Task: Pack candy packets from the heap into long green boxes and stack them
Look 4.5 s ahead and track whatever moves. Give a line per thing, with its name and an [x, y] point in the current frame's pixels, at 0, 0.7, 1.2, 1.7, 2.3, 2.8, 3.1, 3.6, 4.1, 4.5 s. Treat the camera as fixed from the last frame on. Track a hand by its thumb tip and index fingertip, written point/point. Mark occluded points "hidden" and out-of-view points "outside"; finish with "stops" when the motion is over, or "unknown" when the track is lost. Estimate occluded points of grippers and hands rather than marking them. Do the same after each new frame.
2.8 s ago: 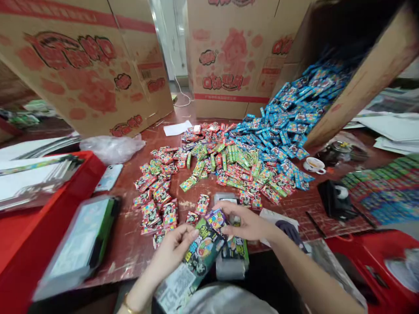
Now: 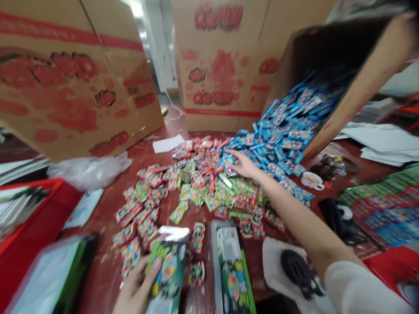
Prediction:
long green candy box: [165, 275] outside outside outside outside outside outside [270, 312] [269, 311] [273, 311]
blue candy packet: [228, 161] [204, 271] outside hidden hidden hidden hidden hidden hidden hidden
left hand: [163, 265]/[163, 260] [189, 294]/[196, 282] outside/[172, 303] outside outside unknown
right hand: [229, 170]/[226, 159] [202, 280]/[202, 260] outside/[185, 313] outside outside outside [283, 242]/[280, 234] [286, 243]/[284, 245] [277, 241]/[273, 219] [298, 235]/[306, 219]

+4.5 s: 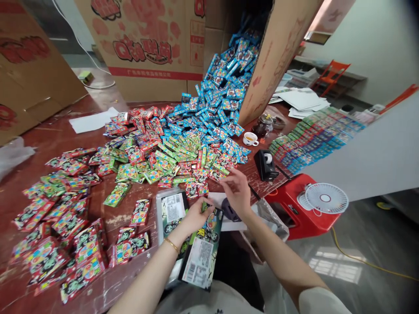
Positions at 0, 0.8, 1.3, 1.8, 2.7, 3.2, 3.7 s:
long green candy box: [202, 247] [170, 260] [129, 258] outside outside outside outside
left hand: [214, 206]/[213, 205] [189, 210]/[175, 199] [150, 262]/[137, 243] [120, 305]/[88, 271] [96, 309]/[82, 294] [91, 312]/[106, 284] [123, 295]/[124, 283]
right hand: [222, 184]/[228, 170] [186, 203]/[186, 191] [148, 249]/[131, 211] [141, 264]/[152, 231] [122, 294]/[127, 254] [102, 301]/[119, 249] [131, 281]/[143, 248]

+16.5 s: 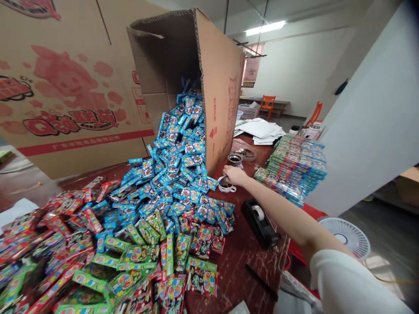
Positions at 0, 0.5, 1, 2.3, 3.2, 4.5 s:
right hand: [225, 178]/[225, 177] [229, 179]/[227, 178] [230, 176]/[229, 176] [229, 147]/[229, 149] unknown

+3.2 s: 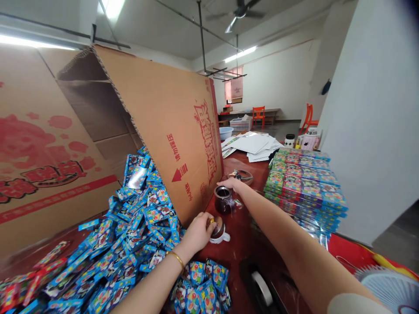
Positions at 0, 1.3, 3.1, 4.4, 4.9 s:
glass teapot lid with gold knob: [216, 227] [217, 225] [217, 225] [225, 191] [225, 190]
left hand: [213, 223]/[216, 224] [214, 223]/[215, 222] [213, 221]/[214, 219] [226, 200]/[227, 201] [230, 206]/[228, 210]

